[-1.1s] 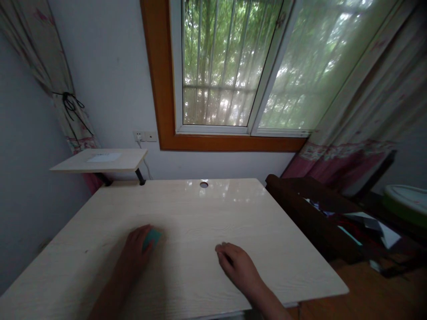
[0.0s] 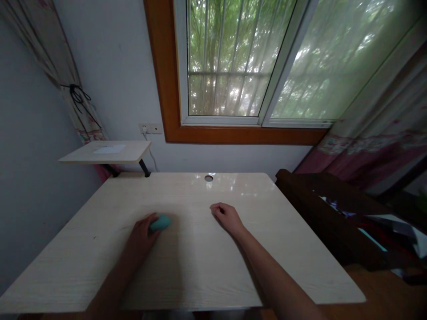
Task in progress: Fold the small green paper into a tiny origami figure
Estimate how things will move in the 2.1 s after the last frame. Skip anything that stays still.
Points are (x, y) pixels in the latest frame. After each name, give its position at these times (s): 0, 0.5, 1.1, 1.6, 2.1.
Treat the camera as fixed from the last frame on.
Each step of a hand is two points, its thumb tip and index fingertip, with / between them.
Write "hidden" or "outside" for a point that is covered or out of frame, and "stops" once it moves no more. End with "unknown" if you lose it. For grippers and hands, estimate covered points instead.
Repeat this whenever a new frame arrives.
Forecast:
small green square paper: (160, 223) (189, 209) (191, 210) stops
left hand: (157, 231)/(155, 216) (185, 214)/(188, 201) (185, 208)/(190, 200) (176, 194)/(177, 200) (188, 216)/(196, 209)
right hand: (216, 210)/(211, 210) (211, 211)/(208, 207) (207, 205)/(204, 203) (213, 200)/(209, 199) (217, 196)/(213, 195)

